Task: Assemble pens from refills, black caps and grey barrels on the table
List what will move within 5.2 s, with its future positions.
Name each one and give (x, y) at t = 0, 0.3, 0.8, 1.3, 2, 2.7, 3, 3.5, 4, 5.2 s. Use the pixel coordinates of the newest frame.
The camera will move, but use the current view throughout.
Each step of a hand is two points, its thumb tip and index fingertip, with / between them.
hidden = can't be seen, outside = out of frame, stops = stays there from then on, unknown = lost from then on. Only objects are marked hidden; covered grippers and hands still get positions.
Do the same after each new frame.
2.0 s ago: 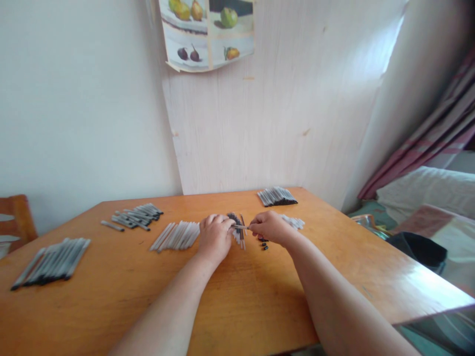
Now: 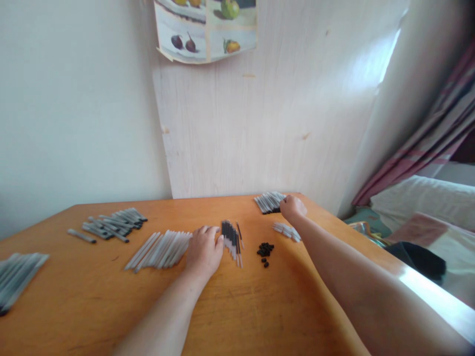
left hand: (220, 236)/(220, 231) (221, 237)/(220, 232) (221, 237)/(221, 235) (221, 238)/(222, 236) (221, 238)/(222, 237) (222, 237)/(222, 236) (222, 238)/(223, 235) (214, 231)/(215, 228) (185, 223)/(187, 217) (196, 233)/(196, 235)
right hand: (284, 202)/(284, 205) (282, 202)/(283, 205) (280, 206)/(281, 208) (284, 207)/(283, 208) (280, 208)/(280, 209) (281, 206)/(280, 209) (265, 211)/(265, 215) (246, 241)/(249, 241) (251, 241)/(252, 241) (251, 238)/(255, 238)

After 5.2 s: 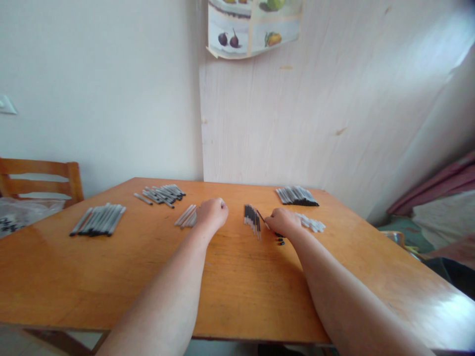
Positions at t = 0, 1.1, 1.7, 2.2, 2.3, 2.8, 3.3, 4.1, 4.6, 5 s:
thin black ink refill: (263, 219) (264, 219) (266, 212) (252, 209) (252, 209) (267, 199) (274, 196) (277, 200) (267, 208) hidden
translucent grey pen barrel: hidden (221, 214) (230, 202) (250, 210) (248, 209) (241, 206) (241, 203) (248, 215) (251, 218) (253, 213)
left hand: (224, 208)/(224, 210) (220, 215)/(218, 216) (230, 208)/(230, 208) (252, 209)/(253, 208) (252, 209)/(253, 207) (245, 204)/(242, 198) (246, 204)/(247, 203) (253, 219)/(250, 221) (258, 221)/(257, 224) (257, 219)/(256, 224)
right hand: (270, 220)/(274, 222) (271, 223)/(274, 224) (271, 219)/(275, 225) (257, 216)/(261, 223) (256, 217)/(259, 223) (276, 204)/(274, 202) (290, 191)/(287, 194) (297, 188)/(292, 190) (284, 193)/(278, 196) (281, 202)/(279, 207)

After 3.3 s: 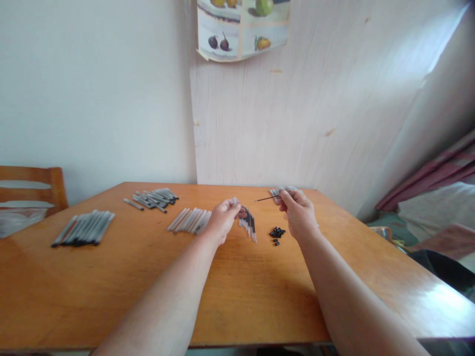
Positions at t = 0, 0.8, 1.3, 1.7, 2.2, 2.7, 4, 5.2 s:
thin black ink refill: (268, 198) (271, 201) (262, 210) hidden hidden hidden hidden hidden
translucent grey pen barrel: (235, 206) (243, 217) (245, 220) (248, 215) (246, 212) (246, 211) (254, 221) (254, 222)
left hand: (240, 207)/(241, 206) (248, 221)/(245, 224) (253, 223)/(252, 226) (252, 221)/(251, 226) (250, 218)/(250, 223) (250, 218)/(249, 222) (256, 228)/(256, 229) (257, 229)/(255, 231)
right hand: (284, 192)/(281, 195) (290, 189)/(285, 191) (277, 194)/(272, 198) (275, 204)/(273, 209) (279, 242)/(287, 244) (283, 247)/(289, 249) (269, 216)/(270, 212) (269, 217)/(269, 215)

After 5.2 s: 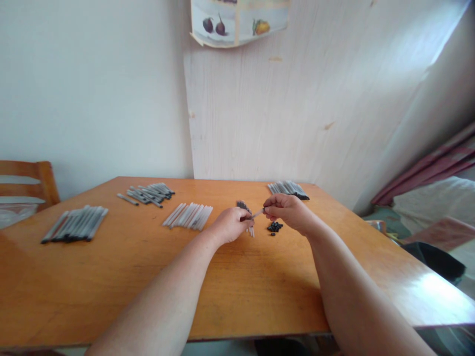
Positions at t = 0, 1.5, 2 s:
translucent grey pen barrel: (252, 217) (245, 199) (239, 203)
small black pen cap: (264, 211) (243, 183) (234, 189)
left hand: (254, 223)/(253, 226) (253, 205)/(254, 206) (242, 197)/(235, 184)
right hand: (266, 212)/(266, 209) (246, 215)/(246, 218) (243, 219)/(245, 226)

